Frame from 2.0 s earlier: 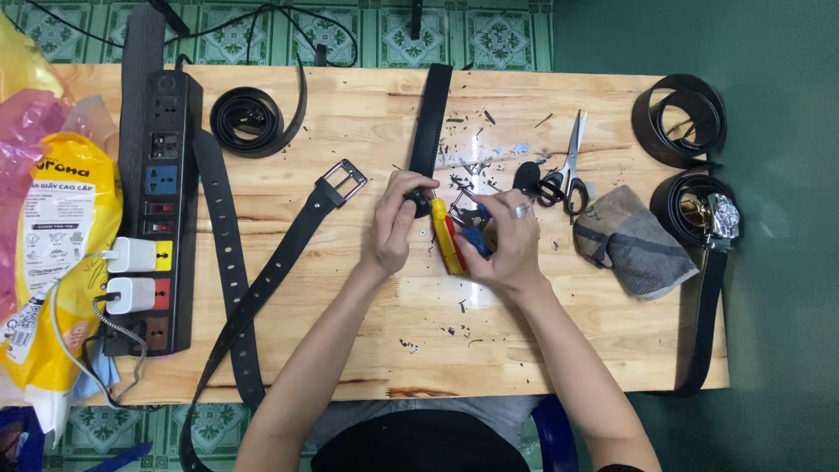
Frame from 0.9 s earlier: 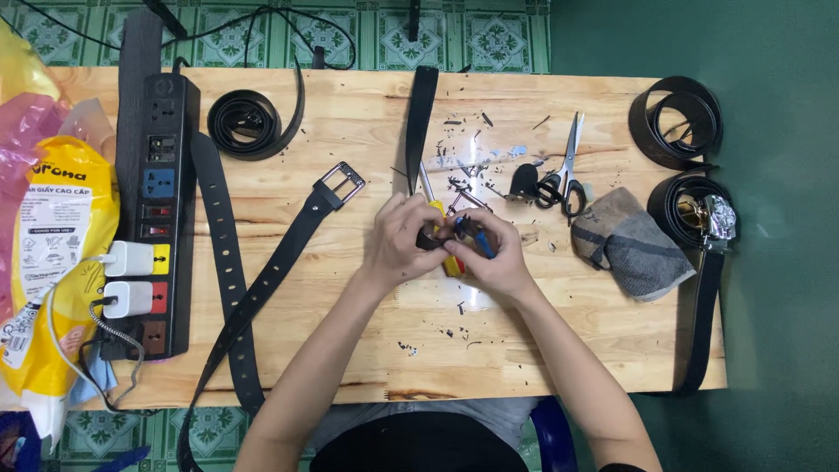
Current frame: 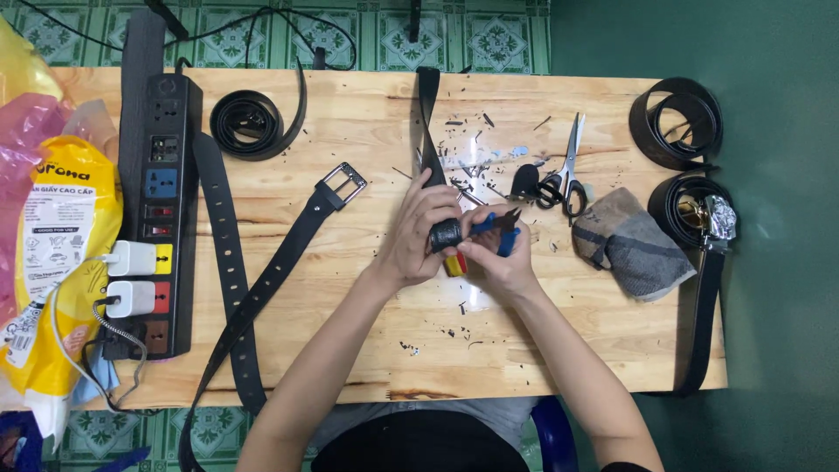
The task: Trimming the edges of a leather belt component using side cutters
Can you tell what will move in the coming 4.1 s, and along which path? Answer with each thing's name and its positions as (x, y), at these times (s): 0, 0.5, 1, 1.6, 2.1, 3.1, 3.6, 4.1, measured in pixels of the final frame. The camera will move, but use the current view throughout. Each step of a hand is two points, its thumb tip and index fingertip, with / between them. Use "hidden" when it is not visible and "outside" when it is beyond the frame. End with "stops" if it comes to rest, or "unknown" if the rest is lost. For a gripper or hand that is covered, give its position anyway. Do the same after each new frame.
blue-handled side cutters: (498, 232) (460, 251) (451, 256) (452, 259) (460, 257) (452, 252) (477, 241) (501, 235)
black leather belt strap without buckle: (430, 155) (418, 151) (410, 147) (406, 150) (403, 149) (415, 151) (407, 149) (407, 148)
left hand: (458, 259)/(462, 213) (441, 237)/(447, 207) (441, 225)/(446, 205) (420, 202)/(445, 205) (424, 204)/(441, 207) (441, 216)/(449, 208) (435, 216)/(436, 204) (440, 215)/(445, 205)
right hand: (456, 245)/(475, 221) (472, 259)/(441, 253) (464, 248)/(440, 268) (461, 250)/(441, 275) (463, 248)/(450, 271) (458, 245)/(438, 257) (461, 246)/(467, 205) (475, 245)/(478, 214)

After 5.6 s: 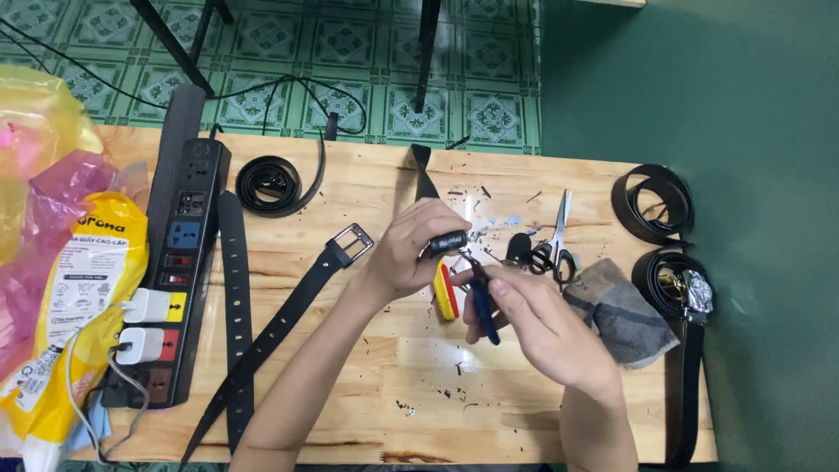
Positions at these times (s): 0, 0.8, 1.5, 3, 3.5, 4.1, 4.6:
blue-handled side cutters: (481, 300) (453, 292) (458, 286) (472, 296) (468, 294) (460, 305) (462, 310)
black leather belt strap without buckle: (426, 187) (413, 180) (387, 175) (394, 184) (402, 187) (409, 184) (411, 181)
left hand: (463, 253)/(474, 230) (448, 268)/(459, 223) (437, 222)/(447, 216) (444, 224)/(456, 230) (440, 230)/(459, 238) (450, 245)/(460, 232) (443, 243)/(455, 221)
right hand: (490, 284)/(458, 307) (464, 271)/(428, 280) (462, 255)/(451, 305) (474, 263)/(466, 309) (468, 264)/(461, 321) (471, 281)/(440, 302) (459, 274)/(420, 317)

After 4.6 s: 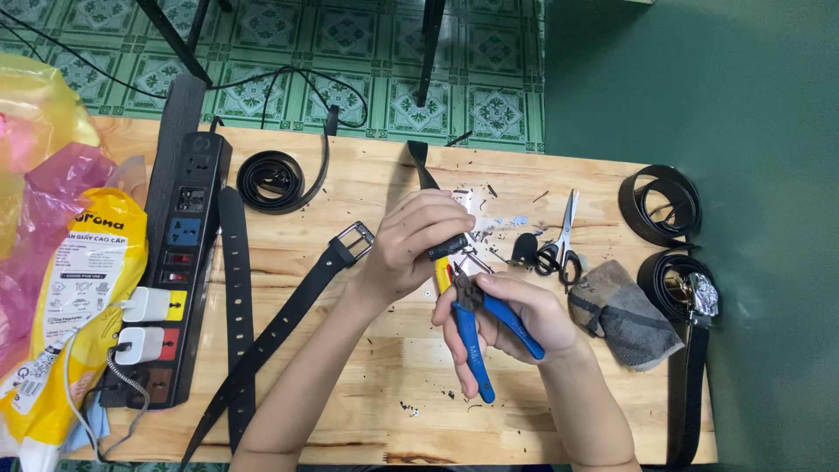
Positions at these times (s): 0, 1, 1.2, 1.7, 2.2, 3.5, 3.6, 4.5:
black leather belt strap without buckle: (427, 182) (434, 188) (435, 191) (434, 194) (441, 201) (427, 195) (426, 194) (424, 201)
left hand: (460, 247)/(472, 224) (458, 247)/(482, 243) (461, 253)/(483, 247) (453, 267)/(473, 248) (462, 278)/(487, 254) (449, 259)/(480, 246) (447, 262)/(478, 246) (460, 313)/(478, 239)
right hand: (475, 279)/(434, 322) (475, 279)/(457, 328) (475, 280)/(464, 330) (465, 290)/(473, 335) (474, 285)/(464, 339) (473, 286)/(450, 337) (472, 287)/(448, 338) (474, 286)/(443, 325)

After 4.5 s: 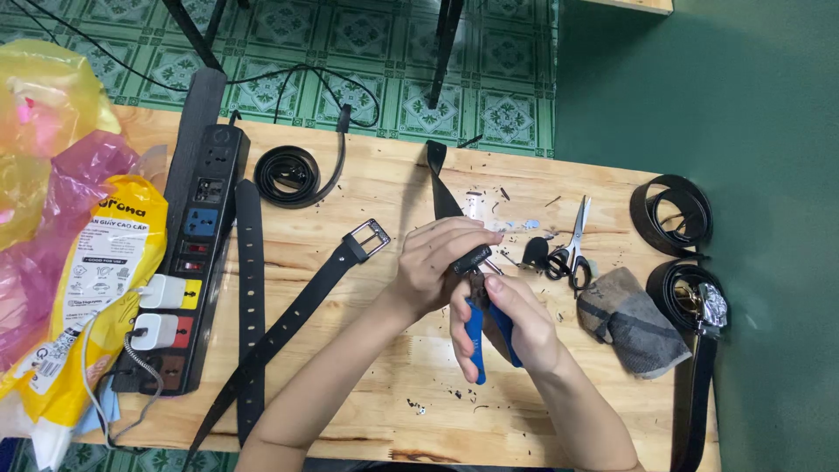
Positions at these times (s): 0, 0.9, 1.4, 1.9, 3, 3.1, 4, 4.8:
blue-handled side cutters: (481, 315) (484, 320) (490, 314) (493, 321) (500, 294) (499, 285) (498, 276) (491, 305)
left hand: (477, 310)/(496, 239) (471, 232)/(493, 226) (463, 232)/(499, 229) (471, 238)/(499, 243) (473, 244)/(489, 225) (466, 238)/(482, 220) (468, 239)/(477, 219) (495, 280)/(495, 227)
right hand: (491, 285)/(458, 322) (494, 290)/(453, 326) (495, 272)/(462, 314) (485, 281)/(476, 325) (503, 266)/(462, 287) (505, 261)/(467, 283) (503, 256)/(457, 257) (516, 298)/(494, 268)

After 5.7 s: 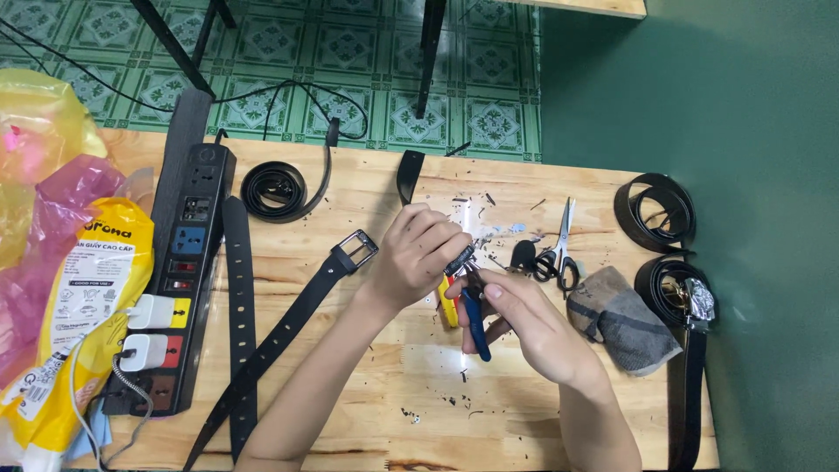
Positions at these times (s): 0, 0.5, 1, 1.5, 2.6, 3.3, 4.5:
blue-handled side cutters: (473, 308) (470, 303) (478, 302) (481, 303) (479, 308) (484, 310) (483, 288)
left hand: (441, 241)/(477, 239) (445, 240)/(466, 235) (455, 235)/(466, 237) (459, 240)/(471, 240) (459, 245)/(468, 243) (450, 243)/(473, 255) (461, 248)/(476, 252)
right hand: (492, 283)/(452, 301) (486, 276)/(449, 293) (489, 275)/(460, 305) (491, 278)/(467, 312) (493, 273)/(464, 308) (486, 277)/(472, 324) (485, 291)/(497, 316)

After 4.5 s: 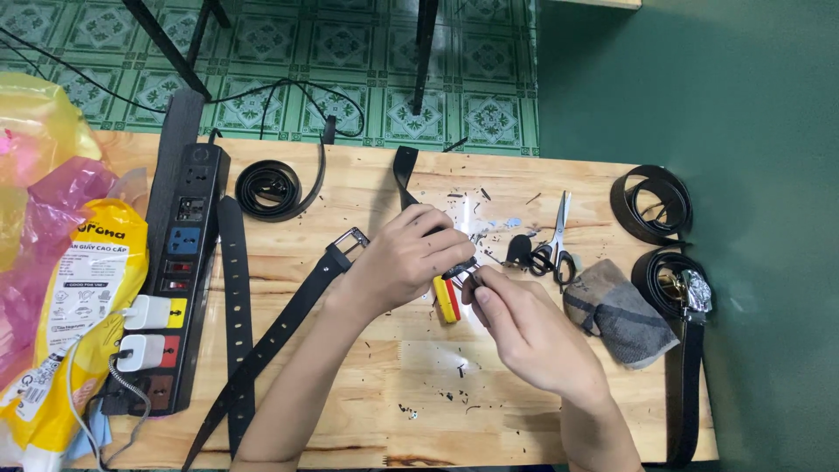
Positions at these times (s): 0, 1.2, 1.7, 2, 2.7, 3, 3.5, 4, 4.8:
blue-handled side cutters: (473, 287) (468, 286) (476, 272) (475, 275) (517, 286) (499, 276) (548, 292) (477, 306) (461, 322)
black leather belt strap without buckle: (406, 195) (403, 190) (410, 197) (403, 197) (395, 203) (400, 210) (442, 200) (412, 192) (392, 186)
left hand: (451, 247)/(466, 251) (441, 238)/(453, 233) (463, 269)/(462, 242) (466, 257)/(464, 261) (466, 281)/(456, 255) (466, 307)/(447, 271) (475, 304)/(489, 257) (456, 261)/(452, 248) (435, 251)/(444, 247)
right hand: (475, 289)/(488, 315) (475, 298)/(467, 303) (478, 280)/(481, 292) (474, 276)/(474, 295) (488, 288)/(475, 284) (466, 288)/(470, 269) (485, 288)/(513, 290) (492, 305)/(447, 288) (472, 303)/(425, 296)

